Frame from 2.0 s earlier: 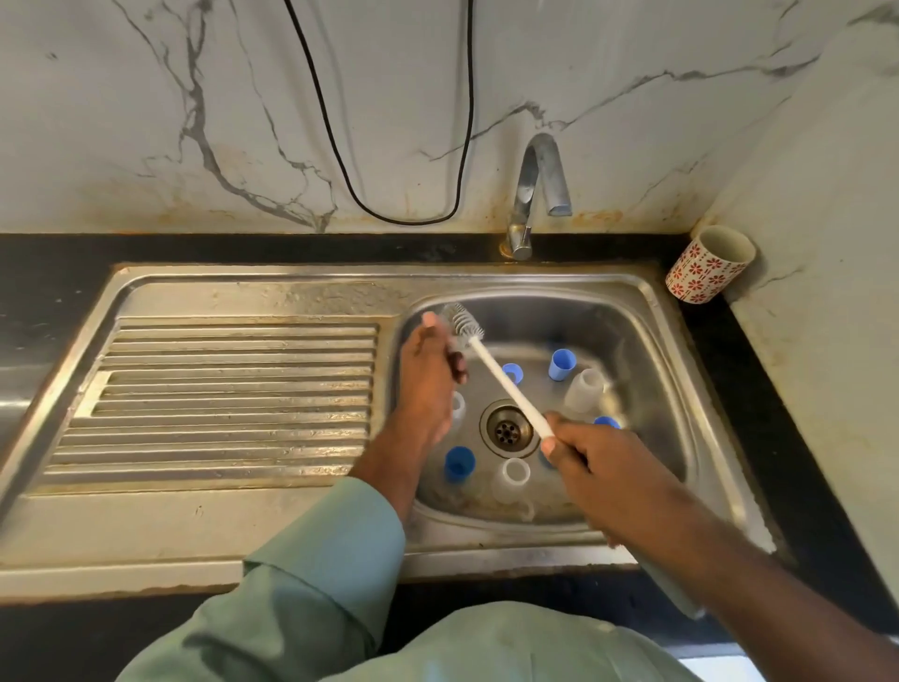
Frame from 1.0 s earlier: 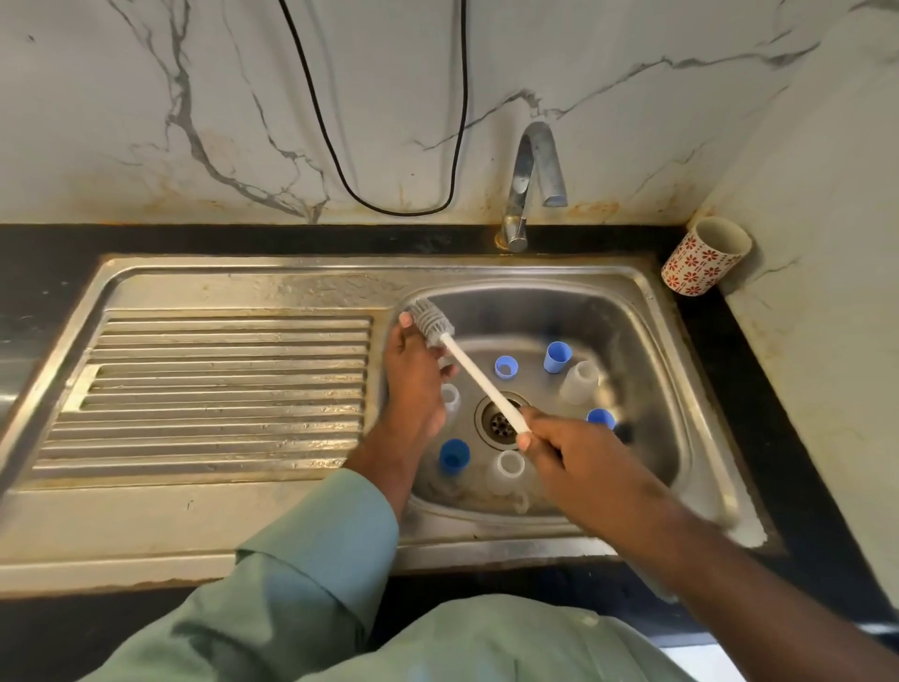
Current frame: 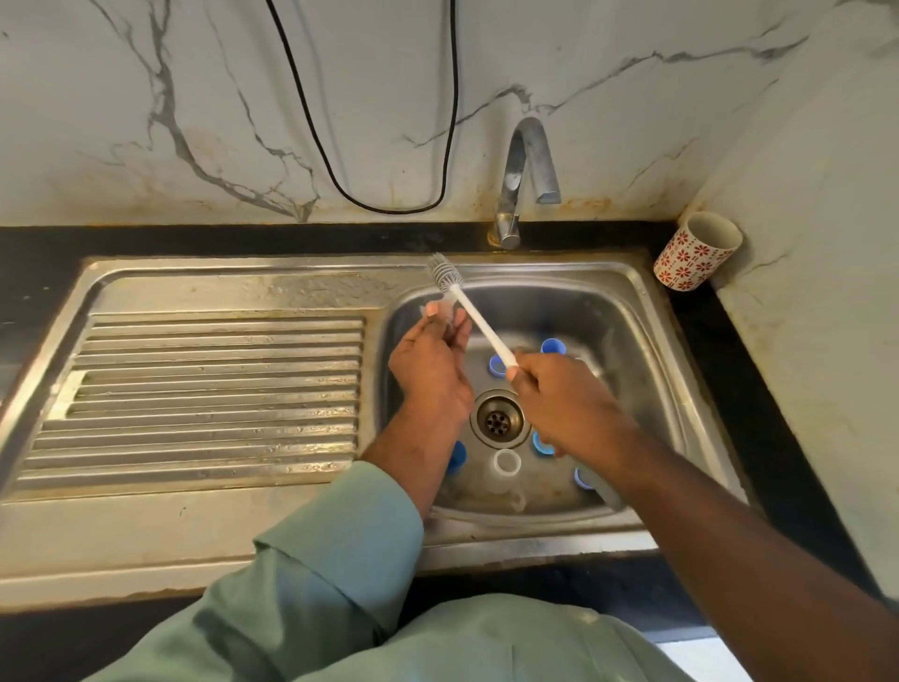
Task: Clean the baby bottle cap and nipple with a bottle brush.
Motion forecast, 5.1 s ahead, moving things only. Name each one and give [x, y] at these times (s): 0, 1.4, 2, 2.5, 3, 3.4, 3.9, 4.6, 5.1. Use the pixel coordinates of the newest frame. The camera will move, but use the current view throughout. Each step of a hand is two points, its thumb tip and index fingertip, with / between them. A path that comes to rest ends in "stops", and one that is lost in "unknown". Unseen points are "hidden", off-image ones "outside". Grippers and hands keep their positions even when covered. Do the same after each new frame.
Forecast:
white and grey bottle brush: [517, 374] [524, 420] [526, 403] [539, 421] [537, 432] [545, 440] [582, 407] [591, 418] [628, 401]
clear silicone bottle nipple: [444, 312] [425, 316] [446, 311] [451, 323] [449, 324] [447, 325] [446, 303] [470, 319] [535, 378]
left hand: [446, 314]/[450, 306] [425, 321]/[439, 321] [450, 301]/[466, 307] [453, 317]/[472, 328] [475, 343]/[485, 349] [447, 308]/[469, 327] [429, 281]/[451, 293] [477, 305]/[484, 312] [527, 364]/[536, 371]
right hand: [514, 365]/[507, 380] [516, 420]/[512, 441] [524, 399]/[516, 412] [537, 420]/[530, 410] [540, 434]/[529, 403] [538, 431]/[529, 409] [577, 402]/[562, 373] [590, 406]/[570, 393] [626, 397]/[609, 395]

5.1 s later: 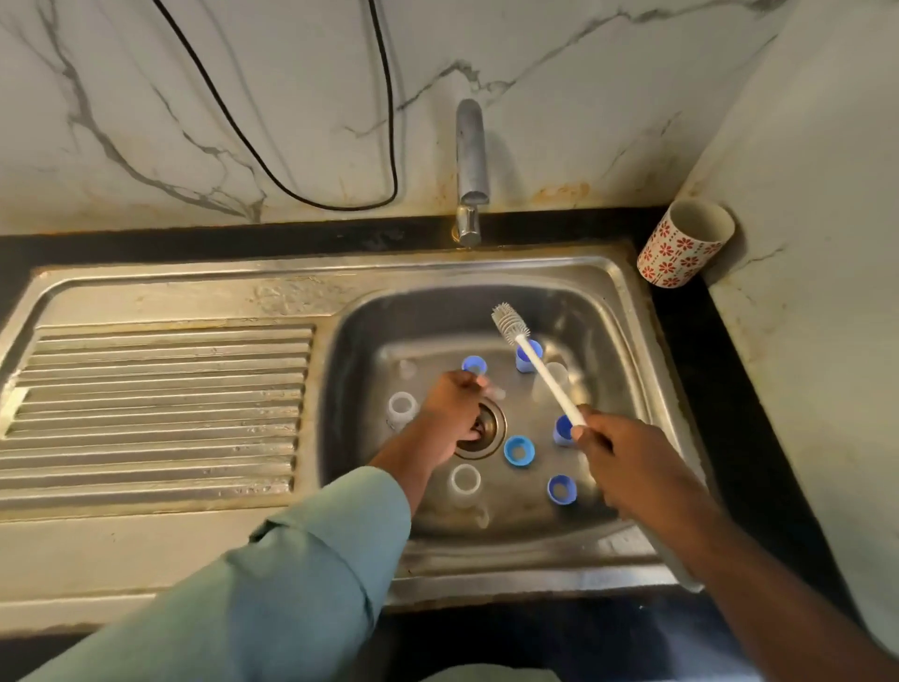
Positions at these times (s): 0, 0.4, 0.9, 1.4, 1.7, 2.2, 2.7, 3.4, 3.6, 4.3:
white and grey bottle brush: [580, 426] [615, 433] [614, 437] [594, 449] [555, 454] [493, 470] [481, 487] [485, 445] [472, 451] [395, 464]
clear silicone bottle nipple: [493, 391] hidden hidden hidden [473, 428] stops
clear silicone bottle nipple: [479, 518] [483, 488] [489, 448] [495, 401] [407, 372] [373, 371] [359, 353] [356, 344] [348, 345] [275, 360]
left hand: [482, 377]/[493, 384] [553, 473]/[543, 464] [502, 505]/[493, 493] [494, 395]/[492, 396] [400, 364]/[404, 354] [394, 345]/[383, 345] [365, 303]/[376, 335] [374, 301]/[375, 319] [364, 297]/[368, 321] [285, 310]/[286, 340]
right hand: [576, 423]/[562, 418] [610, 428]/[602, 411] [612, 433]/[601, 421] [588, 442]/[578, 424] [553, 450]/[529, 400] [482, 463]/[467, 442] [472, 470]/[448, 467] [473, 483]/[466, 432] [459, 463]/[449, 435] [386, 451]/[369, 471]

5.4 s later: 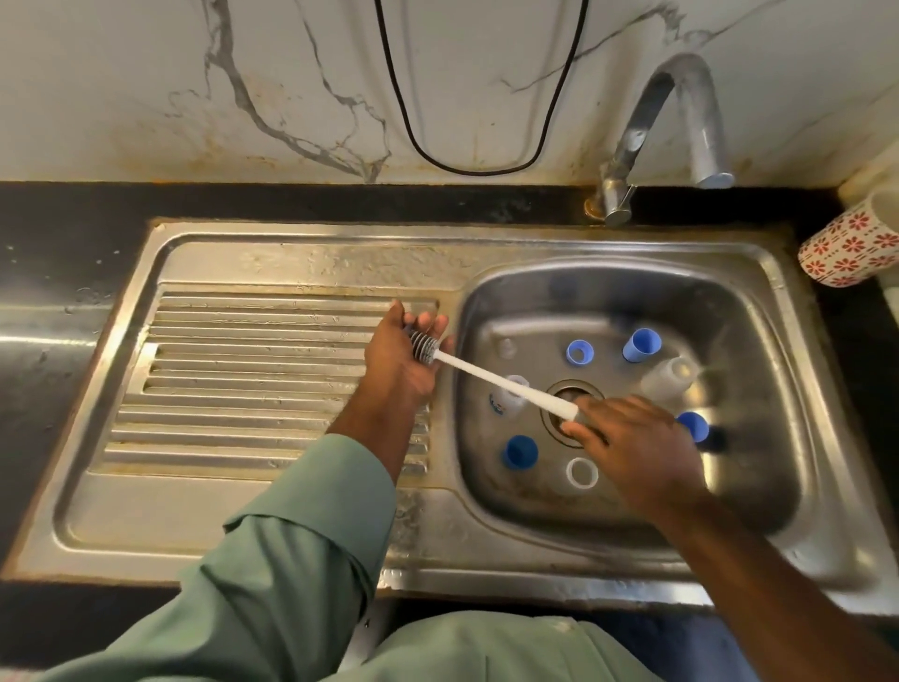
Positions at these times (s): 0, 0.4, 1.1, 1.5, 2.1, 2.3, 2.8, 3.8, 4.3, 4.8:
white and grey bottle brush: [570, 413] [573, 415] [593, 437] [606, 428] [527, 452] [519, 432] [519, 408] [515, 432] [511, 426] [553, 417]
clear silicone bottle nipple: [414, 340] [422, 337] [443, 325] [419, 320] [397, 301] [410, 299] [427, 296] [420, 319] [423, 318] [422, 309]
left hand: [401, 304]/[413, 319] [417, 309]/[420, 316] [444, 287]/[448, 313] [408, 288]/[436, 313] [400, 277]/[410, 289] [409, 284]/[420, 298] [412, 285]/[428, 290] [415, 311]/[419, 313] [420, 312]/[428, 318] [394, 270]/[436, 281]
right hand: [573, 421]/[587, 422] [574, 422]/[586, 426] [588, 443]/[582, 426] [599, 436]/[599, 404] [520, 452]/[501, 395] [512, 434]/[494, 380] [513, 411]/[494, 357] [510, 432]/[490, 396] [510, 426]/[493, 390] [559, 414]/[541, 377]

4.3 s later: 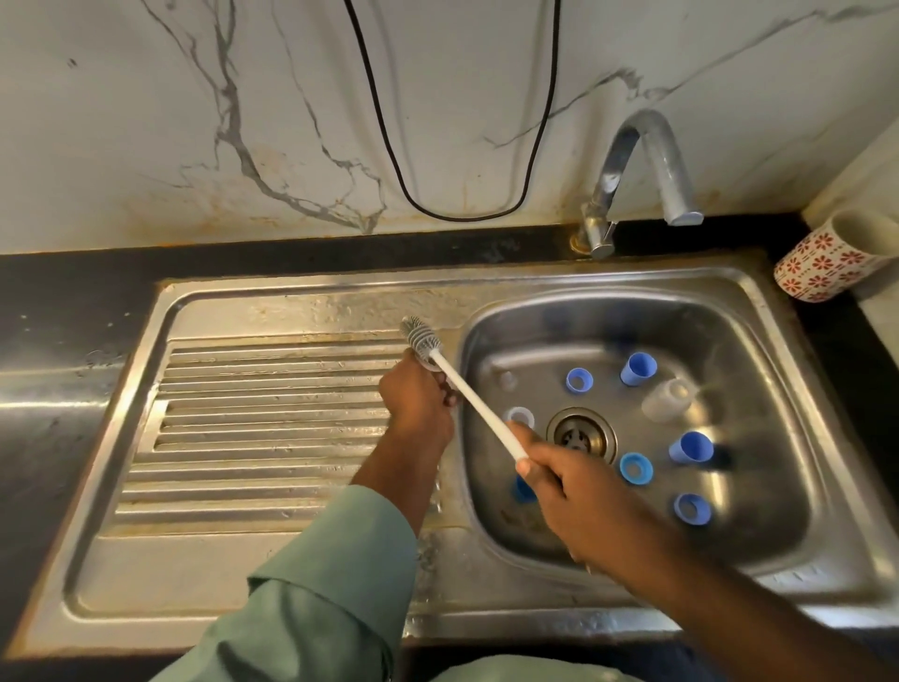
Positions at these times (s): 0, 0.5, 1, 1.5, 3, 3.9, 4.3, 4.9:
white and grey bottle brush: [521, 457] [561, 445] [565, 481] [533, 470] [563, 488] [555, 495] [578, 496] [699, 571]
clear silicone bottle nipple: [427, 357] [426, 349] [430, 372] [432, 358] [440, 351] [436, 364] [455, 363] [537, 363]
left hand: [424, 352]/[432, 357] [398, 314]/[438, 321] [419, 345]/[439, 357] [402, 322]/[432, 343] [427, 324]/[448, 330] [437, 357]/[445, 351] [438, 349]/[463, 353] [517, 318]/[553, 345]
right hand: [520, 457]/[501, 423] [566, 442]/[546, 407] [572, 483]/[556, 447] [535, 467]/[513, 438] [566, 489]/[541, 456] [550, 490]/[521, 445] [581, 495]/[548, 444] [696, 572]/[665, 516]

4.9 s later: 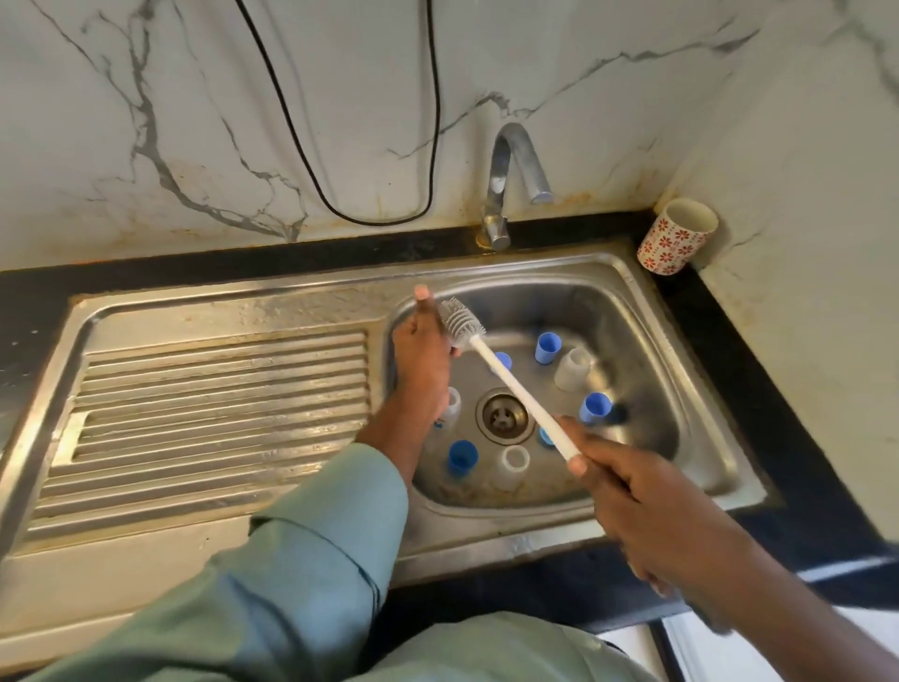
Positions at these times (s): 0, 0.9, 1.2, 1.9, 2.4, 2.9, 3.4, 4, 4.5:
white and grey bottle brush: [567, 450] [654, 404] [658, 400] [655, 416] [630, 418] [612, 407] [650, 408] [589, 384] [584, 388]
clear silicone bottle nipple: [445, 326] [577, 314] [565, 311] [556, 323] [527, 313] [509, 301] [554, 419] hidden hidden
clear silicone bottle nipple: [438, 370] [438, 370] [438, 370] [438, 370] [438, 370] [438, 370] [438, 370] [449, 351] [460, 333]
left hand: [424, 289]/[457, 311] [567, 302]/[592, 316] [564, 299]/[588, 312] [564, 312]/[576, 316] [532, 304]/[543, 309] [503, 299]/[520, 296] [567, 426]/[547, 405] [449, 358]/[446, 344] [452, 325]/[462, 332]
right hand: [565, 451]/[541, 416] [662, 413]/[644, 372] [663, 403]/[644, 364] [659, 423]/[637, 395] [629, 422]/[611, 389] [611, 404]/[596, 367] [658, 411]/[637, 393] [593, 384]/[581, 366] [582, 390]/[567, 371]

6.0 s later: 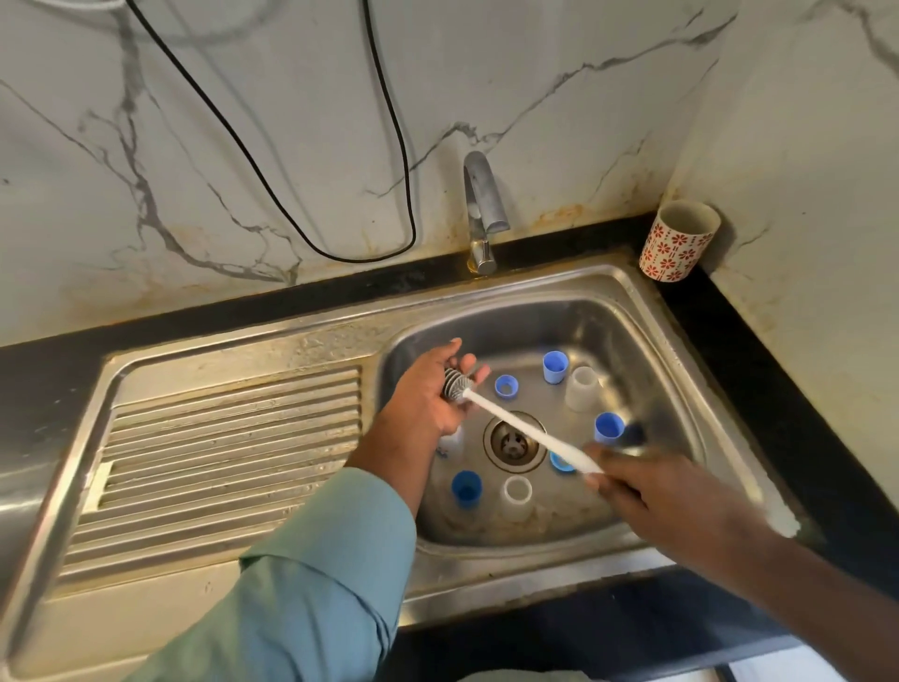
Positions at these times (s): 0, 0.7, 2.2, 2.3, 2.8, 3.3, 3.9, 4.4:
white and grey bottle brush: [587, 465] [585, 435] [581, 431] [555, 447] [535, 438] [550, 435] [546, 465] [530, 463]
clear silicone bottle nipple: [447, 377] [433, 358] [424, 357] [425, 346] [412, 343] [408, 361] [412, 368] [383, 361]
left hand: [468, 342]/[469, 353] [428, 311]/[446, 334] [409, 308]/[436, 328] [410, 300]/[433, 327] [408, 303]/[422, 327] [392, 339]/[419, 340] [424, 345]/[423, 357] [381, 320]/[394, 346]
right hand: [590, 470]/[577, 450] [594, 507]/[576, 465] [566, 444]/[572, 420] [547, 444]/[560, 474] [536, 432]/[535, 461] [539, 424]/[540, 400] [542, 459]/[535, 504] [530, 467]/[508, 448]

